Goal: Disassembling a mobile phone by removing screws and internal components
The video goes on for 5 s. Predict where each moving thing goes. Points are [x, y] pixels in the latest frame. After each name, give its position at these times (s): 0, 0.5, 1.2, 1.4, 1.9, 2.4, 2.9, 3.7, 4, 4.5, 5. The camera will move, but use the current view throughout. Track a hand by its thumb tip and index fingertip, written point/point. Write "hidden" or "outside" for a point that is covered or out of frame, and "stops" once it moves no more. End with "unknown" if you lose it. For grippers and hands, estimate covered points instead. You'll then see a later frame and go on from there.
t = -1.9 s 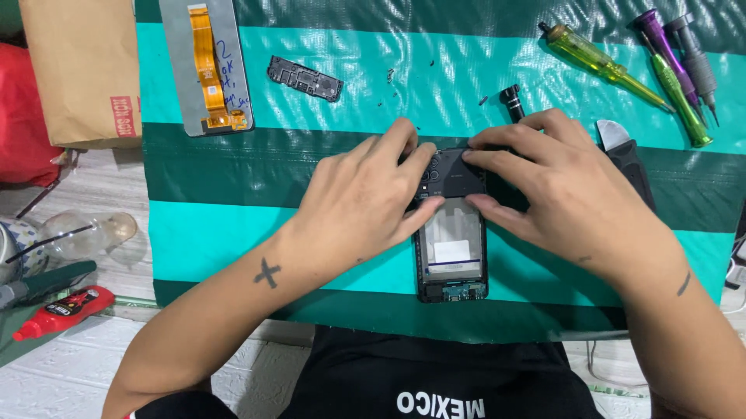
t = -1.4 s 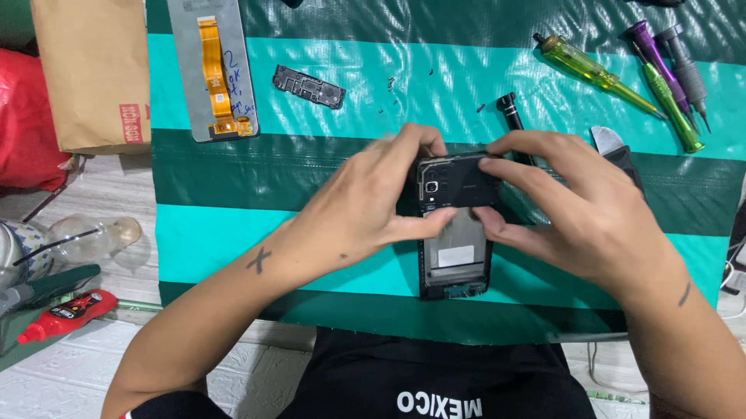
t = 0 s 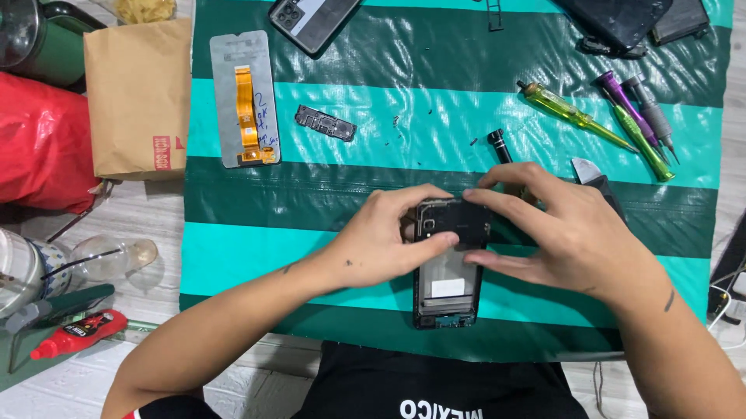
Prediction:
opened phone chassis: [448, 265] [444, 267] [445, 265] [446, 265] [448, 264] [444, 268] [441, 259] [443, 261] [442, 260] [442, 260] [456, 279]
black motherboard cover with camera cutouts: [453, 223] [449, 220] [533, 149] [553, 124] [510, 155] [516, 158] [495, 174] [449, 216] [449, 216] [449, 216] [467, 254]
left hand: [443, 242]/[452, 210] [440, 238]/[458, 195] [434, 247]/[463, 193] [433, 246]/[464, 194] [425, 248]/[464, 202] [422, 246]/[462, 199] [418, 243]/[447, 192] [423, 246]/[459, 194] [427, 240]/[459, 192] [424, 238]/[458, 194] [431, 279]/[457, 260]
right hand: [474, 252]/[473, 194] [475, 247]/[465, 193] [540, 175]/[568, 118] [562, 155]/[590, 97] [523, 179]/[542, 136] [527, 187]/[538, 155] [511, 199]/[520, 169] [470, 244]/[462, 213] [473, 243]/[466, 211] [471, 246]/[461, 213] [487, 269]/[484, 250]

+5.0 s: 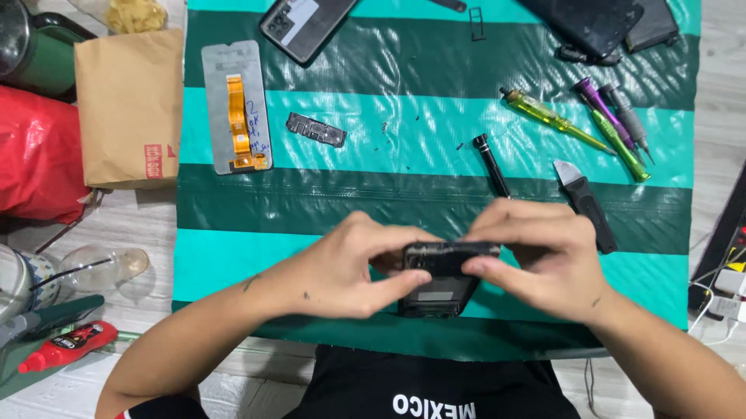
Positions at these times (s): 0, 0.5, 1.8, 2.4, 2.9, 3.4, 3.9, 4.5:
opened phone chassis: [441, 282] [451, 312] [450, 302] [444, 277] [431, 258] stops
black motherboard cover with camera cutouts: [450, 257] [457, 310] [454, 305] [439, 219] [432, 213] stops
black precision screwdriver: [493, 170] [493, 170] [493, 170] [493, 170] [493, 170] [493, 170] [480, 170] [513, 170]
left hand: [414, 281]/[438, 261] [431, 329]/[459, 297] [432, 322]/[457, 289] [417, 248]/[440, 197] [409, 235]/[426, 192] [403, 207]/[405, 174] [363, 156]/[360, 153] [343, 203]/[345, 197]
right hand: [469, 271]/[465, 252] [476, 319]/[471, 307] [478, 319]/[476, 294] [469, 234]/[481, 267] [459, 233]/[462, 191] [454, 226]/[462, 194] [485, 182]/[497, 167] [532, 179]/[532, 157]

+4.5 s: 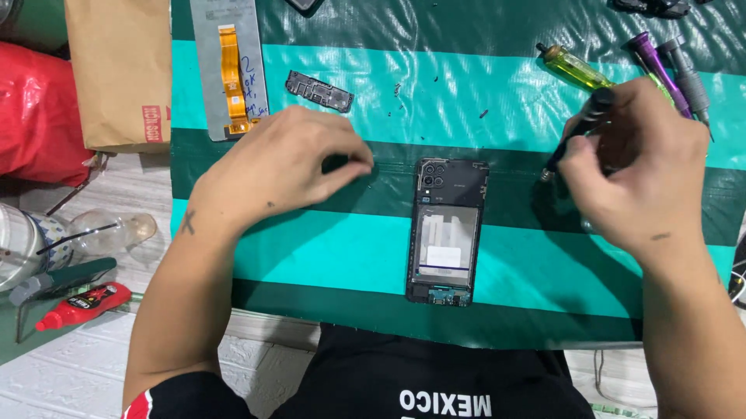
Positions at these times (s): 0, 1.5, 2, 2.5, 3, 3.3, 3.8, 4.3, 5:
black precision screwdriver: [577, 134] [486, 173] [491, 171] [529, 155] [473, 217] [413, 212] [385, 208] [385, 210] [461, 168]
left hand: [357, 168]/[359, 162] [412, 203]/[416, 199] [431, 206]/[429, 201] [432, 179]/[437, 176] [447, 194]/[459, 187] [399, 205]/[406, 195] [387, 204]/[402, 194] [387, 203]/[402, 198] [405, 199]/[406, 192]
right hand: [585, 143]/[590, 117] [482, 192]/[522, 156] [489, 192]/[521, 155] [523, 174]/[521, 167] [467, 194]/[476, 182] [458, 225]/[445, 203] [444, 217]/[434, 195] [445, 215]/[426, 198] [479, 190]/[495, 167]

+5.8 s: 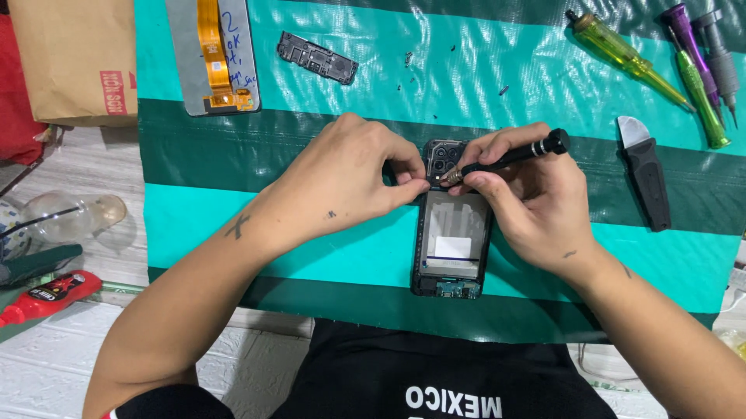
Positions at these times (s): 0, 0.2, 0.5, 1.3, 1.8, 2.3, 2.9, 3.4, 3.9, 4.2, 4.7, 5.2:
black precision screwdriver: [505, 159] [503, 158] [497, 163] [440, 179] [437, 182] [439, 175] [425, 178] [414, 181] [420, 179] [424, 178] [430, 177] hidden
left hand: [415, 184]/[415, 176] [415, 184]/[415, 176] [412, 184]/[412, 176] [435, 199]/[430, 114] [419, 205]/[459, 85] [421, 200]/[453, 62] [361, 77]/[375, 62] [394, 70]/[389, 58] [400, 77]/[400, 75] [403, 120]/[412, 103] [392, 109]/[400, 98] [401, 120]/[410, 89]
right hand: [472, 180]/[491, 154] [472, 181]/[489, 156] [462, 184]/[480, 165] [451, 195]/[418, 145] [430, 196]/[419, 152] [431, 212]/[423, 147] [439, 206]/[412, 176] [428, 197]/[406, 160] [417, 195]/[397, 166] [439, 211]/[407, 167] [453, 195]/[421, 143] [440, 202]/[408, 154]

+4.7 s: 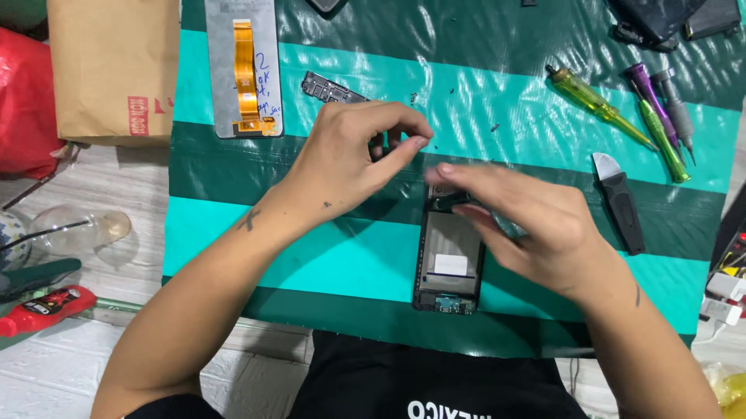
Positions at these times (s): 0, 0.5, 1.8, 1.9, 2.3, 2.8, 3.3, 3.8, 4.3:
left hand: [415, 144]/[422, 136] [421, 153]/[432, 129] [419, 159]/[426, 152] [415, 158]/[425, 148] [416, 159]/[426, 149] [415, 160]/[425, 150] [398, 235]/[419, 235] [410, 217]/[425, 210] [442, 188]/[424, 172]
right hand: [464, 218]/[442, 173] [453, 223]/[431, 181] [423, 241]/[425, 189] [466, 227]/[423, 193] [437, 237]/[422, 197] [432, 219]/[436, 191] [465, 219]/[448, 161] [474, 202]/[465, 156] [463, 189]/[463, 183]

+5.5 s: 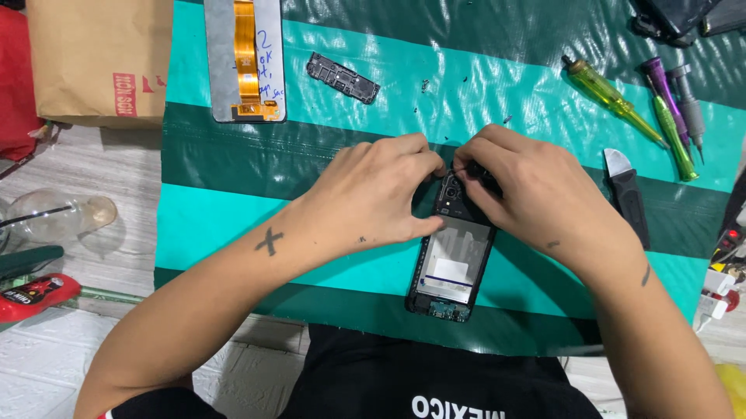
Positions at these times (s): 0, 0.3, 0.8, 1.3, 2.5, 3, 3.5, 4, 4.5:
black precision screwdriver: [485, 178] [468, 174] [465, 170] [484, 168] [524, 136] [520, 141] [523, 148] stops
left hand: [431, 215]/[428, 172] [427, 215]/[423, 175] [433, 221]/[424, 177] [432, 220]/[424, 176] [442, 178]/[441, 168] [439, 182]/[439, 169] [436, 182]/[447, 171] stops
right hand: [473, 184]/[465, 164] [472, 183]/[466, 166] [460, 182]/[473, 172] [476, 182]/[463, 168] [523, 129]/[533, 122] [517, 131]/[522, 127] [522, 140]/[523, 136] [522, 140]/[521, 139] [515, 143]/[518, 144]

